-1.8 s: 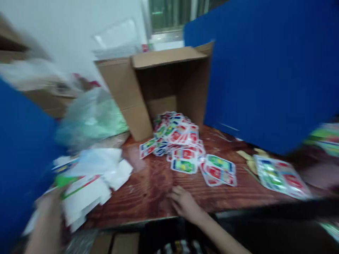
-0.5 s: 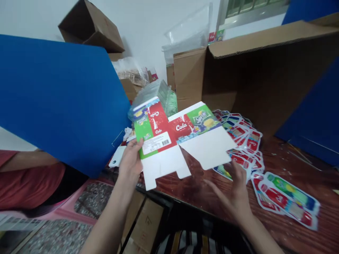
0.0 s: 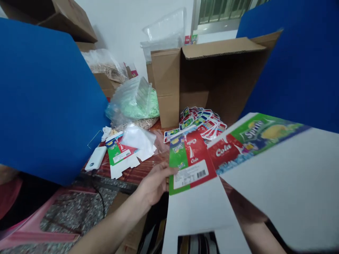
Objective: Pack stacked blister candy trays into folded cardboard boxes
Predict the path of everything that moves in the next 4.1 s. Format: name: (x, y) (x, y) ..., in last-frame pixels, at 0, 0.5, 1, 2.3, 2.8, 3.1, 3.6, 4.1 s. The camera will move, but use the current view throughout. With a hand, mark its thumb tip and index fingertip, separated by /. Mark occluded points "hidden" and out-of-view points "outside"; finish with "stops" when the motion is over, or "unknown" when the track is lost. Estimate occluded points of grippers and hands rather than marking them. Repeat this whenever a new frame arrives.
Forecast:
red and green printed folding carton: (217, 166) (262, 242) (219, 199) outside outside (253, 248) (245, 245) (239, 249)
left hand: (180, 170)/(174, 169) (195, 234)/(198, 233) (195, 202)/(188, 198) (258, 251)/(234, 224) (237, 237)/(231, 215) (222, 225)/(221, 213) (232, 242)/(233, 225) (221, 228)/(223, 223)

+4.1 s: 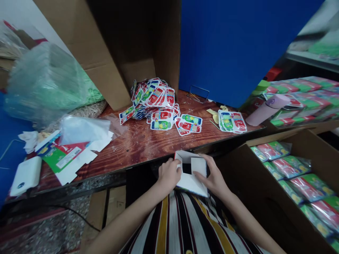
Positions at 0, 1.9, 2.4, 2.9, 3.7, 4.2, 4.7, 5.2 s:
red and green printed folding carton: (191, 173) hidden (60, 121) (82, 114) (89, 116) (93, 117) stops
red and green printed folding carton: (65, 157) (65, 157) (65, 157) (56, 150) (74, 103) (163, 127) (170, 146) (184, 145)
left hand: (179, 167)/(181, 163) (100, 147)/(98, 145) (71, 159)/(56, 167) (32, 151)/(34, 153) (84, 154)/(74, 163) (130, 163)/(124, 147) (159, 145)/(163, 133) (172, 175)/(162, 153)

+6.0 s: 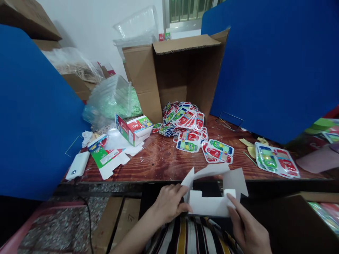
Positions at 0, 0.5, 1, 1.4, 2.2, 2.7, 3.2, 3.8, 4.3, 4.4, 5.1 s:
red and green printed folding carton: (213, 190) (220, 196) (214, 194) (213, 195) (200, 186) (204, 192) (202, 196) (202, 201) (205, 206) (205, 207) (200, 205)
left hand: (195, 212)/(186, 194) (202, 205)/(201, 205) (191, 195)/(193, 199) (186, 192)/(183, 195) (185, 191)/(191, 175) (185, 194)/(194, 183) (191, 190)/(194, 184) (188, 196)/(193, 189) (190, 207)/(191, 186) (189, 207)/(189, 188) (188, 199)/(184, 179)
right hand: (231, 212)/(229, 195) (234, 212)/(228, 195) (221, 199)/(221, 190) (222, 197)/(257, 188) (216, 193)/(213, 179) (209, 179)/(213, 161) (206, 185)/(212, 166) (206, 191)/(213, 170) (214, 217)/(205, 190) (210, 211)/(204, 189) (201, 198)/(196, 176)

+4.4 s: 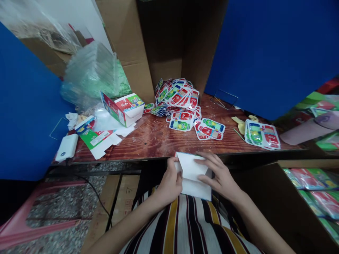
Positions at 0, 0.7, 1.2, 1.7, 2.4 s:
red and green printed folding carton: (194, 176) (190, 175) (192, 176) (194, 178) (186, 184)
left hand: (180, 177)/(180, 161) (179, 171)/(175, 154) (178, 170)/(175, 153) (180, 169)/(179, 154) (180, 174)/(163, 161)
right hand: (198, 179)/(194, 161) (191, 169)/(187, 151) (192, 170)/(191, 151) (203, 166)/(206, 151) (203, 167)/(192, 155)

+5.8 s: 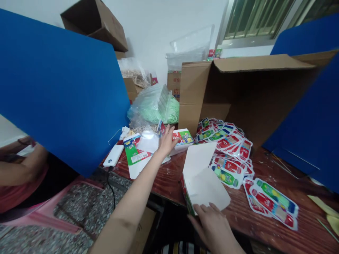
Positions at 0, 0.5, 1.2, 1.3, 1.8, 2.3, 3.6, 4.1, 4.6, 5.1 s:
red and green printed folding carton: (177, 138) (173, 137) (130, 134) stops
red and green printed folding carton: (204, 182) (215, 176) (177, 152) (179, 152) (180, 149) (159, 135) stops
left hand: (179, 138)/(174, 128) (169, 142)/(171, 135) (135, 139)/(131, 131) (138, 140)/(132, 133) (184, 177)/(184, 174) (167, 152)/(165, 152) (205, 184)/(203, 176) (195, 172)/(190, 168) (195, 157)/(191, 152) (188, 162)/(186, 152)
right hand: (191, 213)/(194, 214) (213, 205)/(207, 197) (173, 173)/(170, 166) (171, 178)/(171, 166) (216, 170)/(221, 160) (213, 157)/(209, 146) (220, 171)/(215, 163) (210, 165)/(209, 164) (216, 153)/(215, 152) (196, 161)/(198, 156)

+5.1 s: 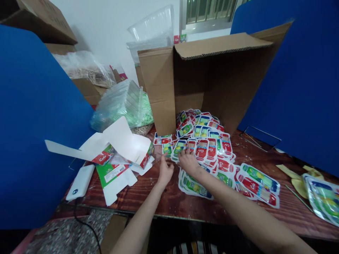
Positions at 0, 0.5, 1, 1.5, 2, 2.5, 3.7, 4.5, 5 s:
stack of red and green blister candy trays: hidden (173, 160) (166, 189) (168, 187) (169, 190) (170, 190) (164, 187) stops
left hand: (172, 165)/(168, 154) (176, 168)/(168, 153) (165, 184)/(164, 183) (163, 178)/(166, 180) (158, 173)/(168, 179) (161, 174)/(168, 180) (164, 187)/(163, 181) (165, 187)/(163, 183) (151, 187)/(162, 184)
right hand: (180, 161)/(181, 155) (187, 166)/(177, 161) (189, 163)/(191, 150) (181, 159)/(189, 148) (177, 155)/(186, 149) unknown

